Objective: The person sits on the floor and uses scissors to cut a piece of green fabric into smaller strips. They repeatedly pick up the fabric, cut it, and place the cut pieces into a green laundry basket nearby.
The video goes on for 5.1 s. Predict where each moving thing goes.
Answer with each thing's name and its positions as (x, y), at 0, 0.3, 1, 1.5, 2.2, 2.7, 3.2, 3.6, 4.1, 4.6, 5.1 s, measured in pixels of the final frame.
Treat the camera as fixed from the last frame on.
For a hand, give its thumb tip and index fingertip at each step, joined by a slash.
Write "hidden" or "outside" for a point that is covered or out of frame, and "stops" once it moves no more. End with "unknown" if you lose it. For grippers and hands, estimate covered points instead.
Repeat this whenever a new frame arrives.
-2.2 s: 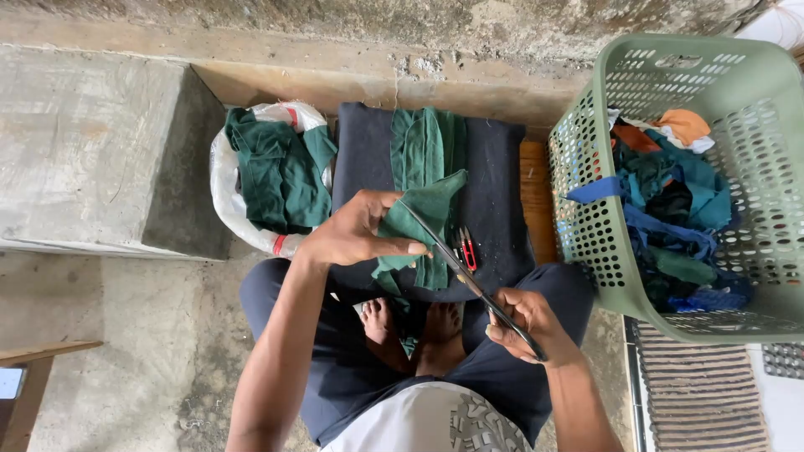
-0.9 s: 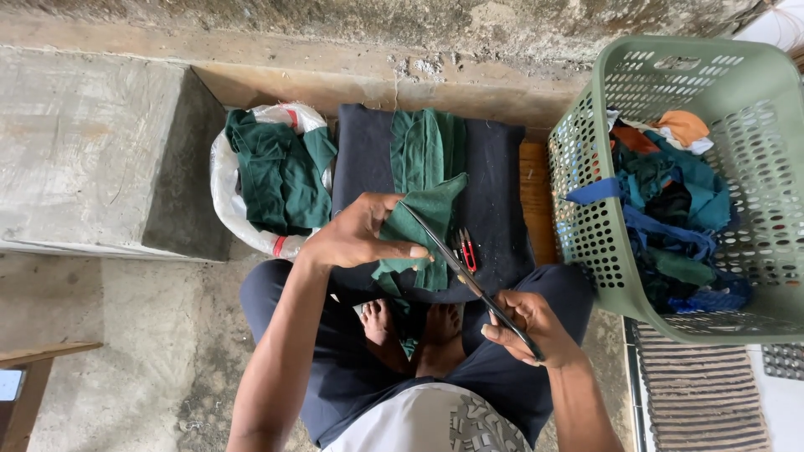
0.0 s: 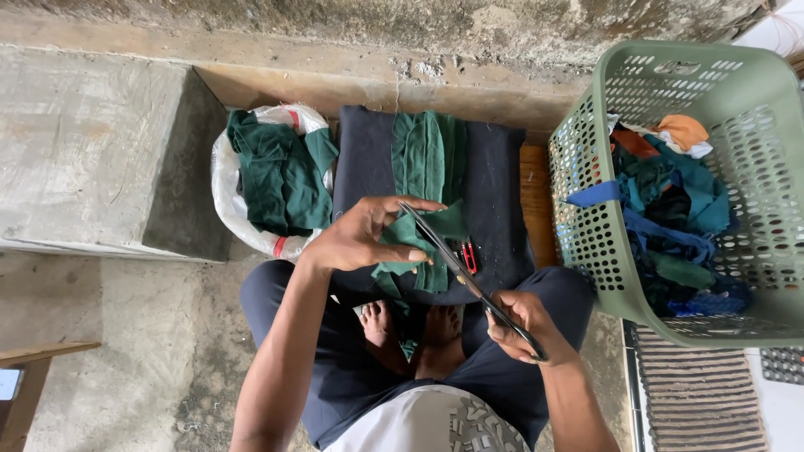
large black scissors: (467, 280) (464, 278) (459, 278) (453, 281) (472, 240) (491, 206) stops
narrow tapered green fabric strip: (396, 244) (394, 239) (388, 224) (396, 243) (378, 235) (376, 240) (395, 184) (409, 158) (375, 171) (384, 185) (437, 251)
wide green fabric strip: (435, 226) (407, 235) (404, 239) (441, 225) (394, 265) stops
left hand: (415, 256)/(434, 210) (419, 258)/(435, 220) (413, 217)/(414, 228) (415, 214)/(395, 249) (379, 205)/(387, 209) (370, 209)/(369, 211) (380, 145)/(375, 153) (393, 93)/(389, 110) (323, 42)/(316, 51) (315, 101)/(324, 100) (453, 378)/(471, 371)
right hand: (483, 331)/(495, 331) (484, 332)/(492, 332) (481, 336)/(460, 316) (458, 337)/(465, 339) (461, 281)/(471, 299) (481, 232)/(496, 230) (465, 230)/(482, 222) (399, 236)/(396, 225) (413, 283)/(406, 268) (443, 243)/(443, 239) (456, 174)/(455, 160)

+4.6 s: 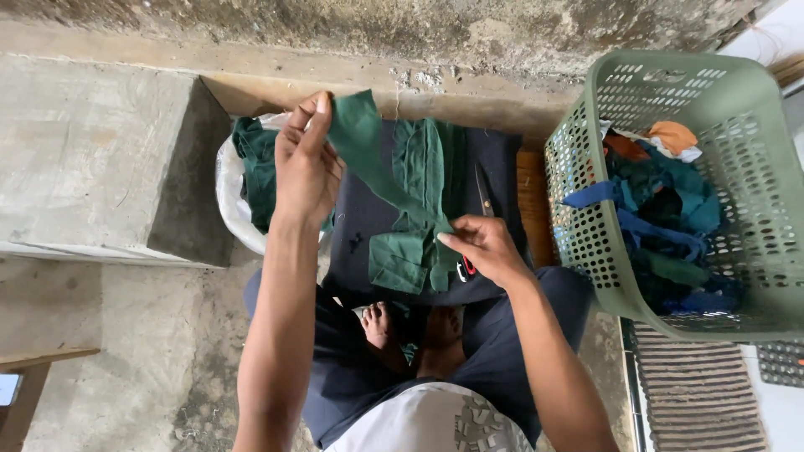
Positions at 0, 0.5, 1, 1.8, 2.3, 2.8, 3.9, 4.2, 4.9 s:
narrow tapered green fabric strip: (387, 186) (438, 249) (448, 199) (443, 182) (443, 182) hidden hidden hidden hidden
wide green fabric strip: (397, 261) (397, 261) (397, 261) (409, 256) (426, 242) (436, 184) (432, 177) (432, 180) (452, 171)
left hand: (325, 100)/(333, 100) (458, 359)/(475, 352) (400, 255)/(400, 247) (416, 282)/(410, 273) (423, 191)/(405, 167) (425, 124)/(430, 113) (437, 130)/(432, 111) (446, 130)/(439, 118) (461, 124)/(449, 105)
right hand: (444, 241)/(444, 236) (456, 174)/(455, 161) (478, 195)/(476, 181) (429, 319)/(434, 293) (430, 301)/(426, 286) (434, 246)/(435, 235) (432, 231)/(435, 238) (431, 231)/(432, 239) (465, 230)/(467, 239)

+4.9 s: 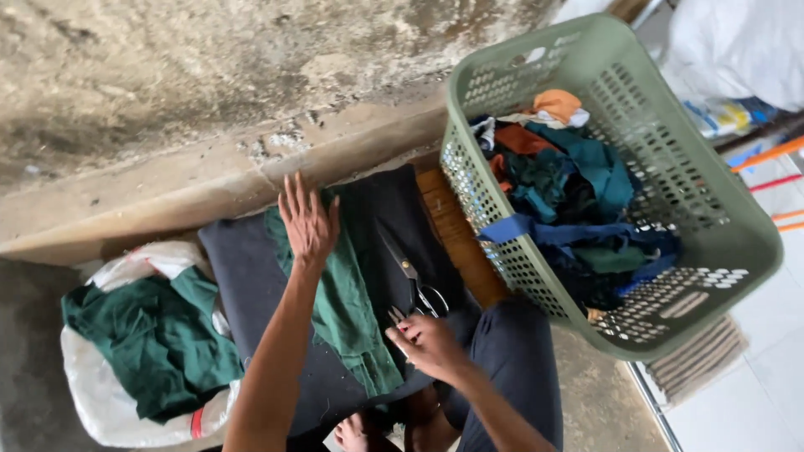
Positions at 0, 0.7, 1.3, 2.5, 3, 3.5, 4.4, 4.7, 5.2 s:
curved green fabric scrap: (609, 259) (609, 259) (625, 248) (732, 228) (388, 443) outside outside outside outside
left hand: (336, 199)/(313, 181) (369, 233)/(324, 208) (536, 256)/(535, 237) (585, 227)/(566, 250) (305, 304)/(361, 288) outside outside outside outside
right hand: (389, 334)/(397, 332) (621, 258)/(628, 261) (643, 241)/(649, 225) outside outside (429, 386)/(388, 389) (369, 415)/(336, 402) (369, 408)/(330, 408) (367, 394)/(329, 399)

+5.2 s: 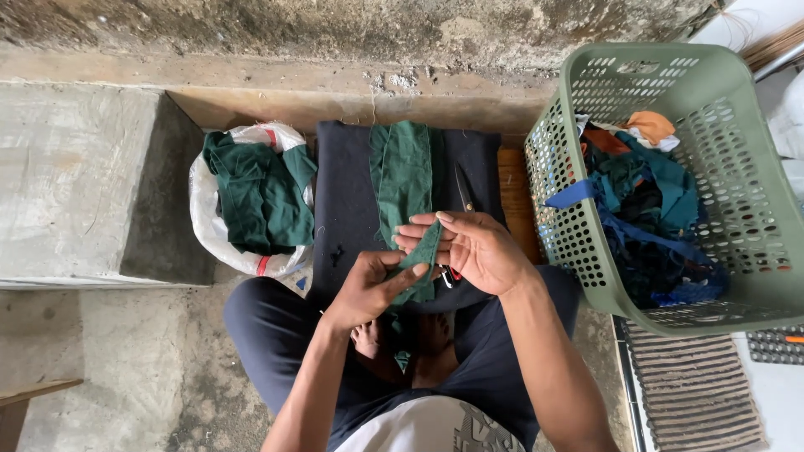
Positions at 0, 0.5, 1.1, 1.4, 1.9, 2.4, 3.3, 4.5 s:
large black scissors: (466, 198) (466, 198) (466, 198) (466, 198) (472, 213) (481, 225) (498, 293) (491, 288)
curved green fabric scrap: (416, 266) (420, 262) (422, 265) (420, 267) (413, 272) (405, 251) stops
left hand: (427, 267)/(417, 290) (420, 265)/(391, 222) (429, 282)/(433, 256) (426, 278)/(432, 253) (424, 272)/(425, 241) (411, 258)/(417, 221) (416, 266)/(428, 228) (417, 270)/(428, 231)
right hand: (443, 216)/(411, 215) (445, 209)/(415, 209) (439, 208)/(411, 210) (444, 205)/(419, 206) (467, 245)/(485, 227) (490, 241)/(487, 244) (531, 355)/(509, 305) (520, 342)/(503, 306)

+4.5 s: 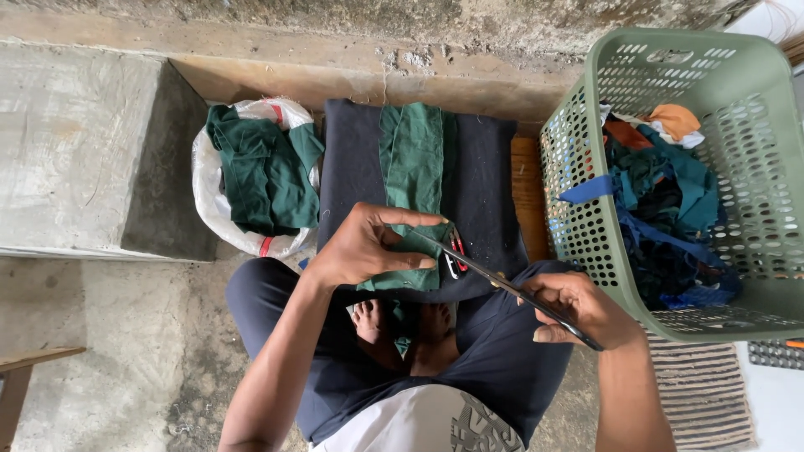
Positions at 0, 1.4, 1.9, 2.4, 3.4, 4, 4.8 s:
large black scissors: (505, 284) (502, 279) (503, 280) (499, 277) (486, 203) stops
curved green fabric scrap: (421, 244) (418, 242) (419, 244) (417, 244) (405, 287) (418, 285) (405, 283)
left hand: (428, 261)/(442, 221) (427, 261)/(439, 219) (430, 262)/(441, 221) (429, 260)/(439, 218) (414, 306)/(427, 266) (438, 296)/(445, 261) (418, 283)/(417, 244)
right hand: (529, 339)/(513, 301) (523, 330)/(517, 305) (521, 327)/(514, 305) (518, 322)/(511, 299) (470, 230)/(493, 221) (454, 223)/(431, 261) (413, 328)/(423, 303)

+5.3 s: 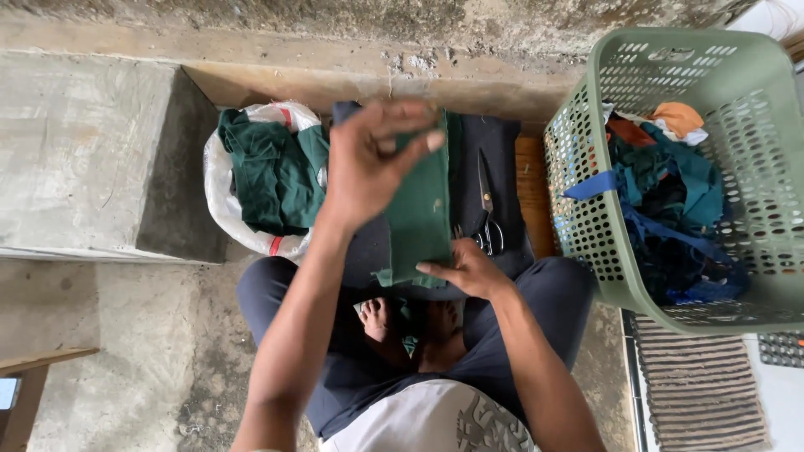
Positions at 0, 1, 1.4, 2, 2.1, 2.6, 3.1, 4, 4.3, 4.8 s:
curved green fabric scrap: (420, 207) (438, 173) (477, 200) (471, 225) (468, 229) (477, 243) (464, 253) (440, 262) (441, 262) (419, 270)
left hand: (447, 144)/(430, 113) (344, 178)/(330, 177) (427, 217)/(418, 199) (424, 213)/(439, 219) (418, 213)/(435, 218) (419, 325)/(420, 293) (466, 228)/(445, 256) (454, 223)/(452, 223) (443, 219)/(447, 225) (429, 225)/(425, 232)
right hand: (428, 270)/(423, 259) (516, 148)/(515, 147) (492, 189)/(499, 201) (486, 203)/(505, 221) (486, 202)/(509, 221) (502, 224)/(514, 239) (464, 226)/(479, 236) (459, 211)/(453, 215) (470, 197)/(452, 199) (452, 254)/(461, 252)

